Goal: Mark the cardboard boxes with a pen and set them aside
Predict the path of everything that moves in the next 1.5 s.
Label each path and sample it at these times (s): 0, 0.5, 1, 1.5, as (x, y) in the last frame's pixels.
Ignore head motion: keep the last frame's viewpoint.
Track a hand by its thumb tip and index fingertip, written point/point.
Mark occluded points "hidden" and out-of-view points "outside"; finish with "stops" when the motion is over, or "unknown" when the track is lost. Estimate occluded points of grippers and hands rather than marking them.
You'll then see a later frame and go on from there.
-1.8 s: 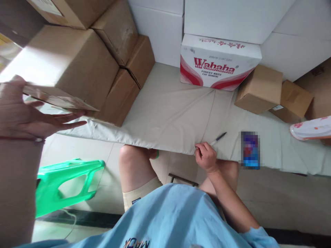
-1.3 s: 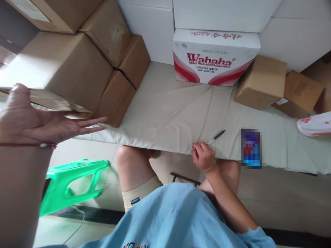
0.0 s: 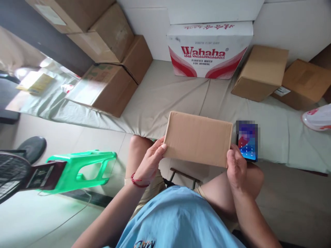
small cardboard box with a torn corner: (198, 138) (206, 143) (204, 140) (219, 149)
left hand: (167, 143)/(172, 139) (176, 156)/(174, 142) (176, 148)/(178, 147) (192, 174)/(183, 141)
right hand: (228, 150)/(220, 145) (238, 160)/(223, 147) (242, 168)/(227, 153) (245, 172)/(235, 160)

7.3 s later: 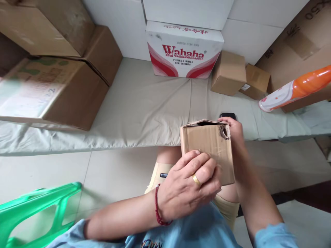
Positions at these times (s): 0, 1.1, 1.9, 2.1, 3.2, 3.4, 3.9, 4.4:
small cardboard box with a torn corner: (207, 148) (206, 147) (206, 147) (206, 147) (205, 148) (205, 147) (206, 152) (215, 128)
pen with black grip: hidden (277, 157) (278, 161) (282, 167) (273, 159) (275, 167) (242, 175) (251, 159)
left hand: (217, 182)/(221, 172) (218, 181)/(228, 169) (217, 182)/(228, 169) (217, 182)/(227, 169) (216, 184)/(227, 170) (216, 184)/(228, 171) (168, 162)/(170, 125) (216, 174)/(194, 101)
right hand: (218, 121)/(217, 121) (237, 137)/(232, 136) (237, 141)/(232, 144) (239, 143)/(235, 144) (235, 137)/(231, 135) (238, 143)/(237, 138) (229, 154)/(230, 135) (238, 140)/(252, 115)

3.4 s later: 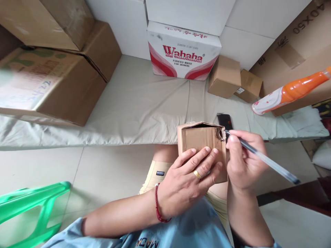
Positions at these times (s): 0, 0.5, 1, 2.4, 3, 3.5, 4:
small cardboard box with a torn corner: (202, 145) (202, 148) (211, 125) (191, 86) (193, 87) (190, 87) (187, 89)
pen with black grip: (263, 158) (235, 168) (242, 152) (206, 121) stops
black smartphone: (225, 122) (225, 122) hidden (225, 125) (228, 114) (219, 98) (228, 119)
left hand: (211, 179)/(222, 166) (167, 155)/(169, 122) (211, 167)/(194, 99) (186, 92)/(178, 89) (192, 96)/(182, 95) (194, 97)/(183, 96) (182, 104)/(176, 103)
right hand: (232, 139)/(231, 135) (224, 151)/(225, 133) (232, 137)/(245, 115) (219, 133)/(233, 131) (213, 127)/(234, 119) (200, 115)/(227, 101) (216, 129)/(235, 122)

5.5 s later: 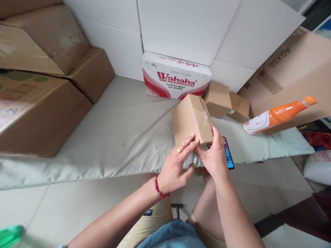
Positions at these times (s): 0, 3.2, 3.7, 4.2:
small cardboard box with a torn corner: (192, 123) hidden (230, 92) (231, 91)

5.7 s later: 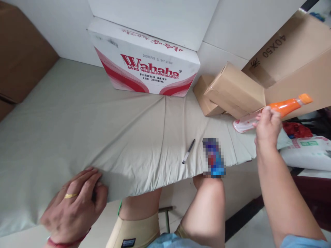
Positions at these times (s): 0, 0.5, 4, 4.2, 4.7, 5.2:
small cardboard box with a torn corner: (235, 91) (236, 90) (250, 98) stops
long flat taped cardboard box: hidden hidden hidden (154, 204) (167, 232) (181, 206)
right hand: (268, 106)/(260, 108) (265, 95)/(240, 106) (209, 188)/(207, 183) (208, 189)/(208, 185) (210, 196)/(205, 185) (223, 204)/(216, 185)

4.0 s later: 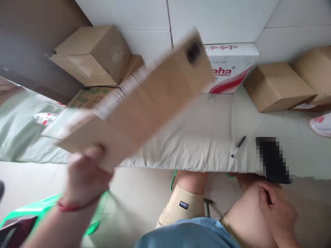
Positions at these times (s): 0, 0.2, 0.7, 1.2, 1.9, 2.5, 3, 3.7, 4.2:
long flat taped cardboard box: hidden (213, 172) (221, 198) (233, 186) (212, 188) (247, 213) (253, 212) (221, 220) (233, 200)
right hand: (262, 190)/(257, 186) (261, 189)/(260, 187) (266, 193)/(258, 182) (285, 205)/(274, 186) outside/(278, 201) (312, 213)/(285, 193) (308, 213)/(289, 198) outside/(268, 198) (287, 218)/(270, 192)

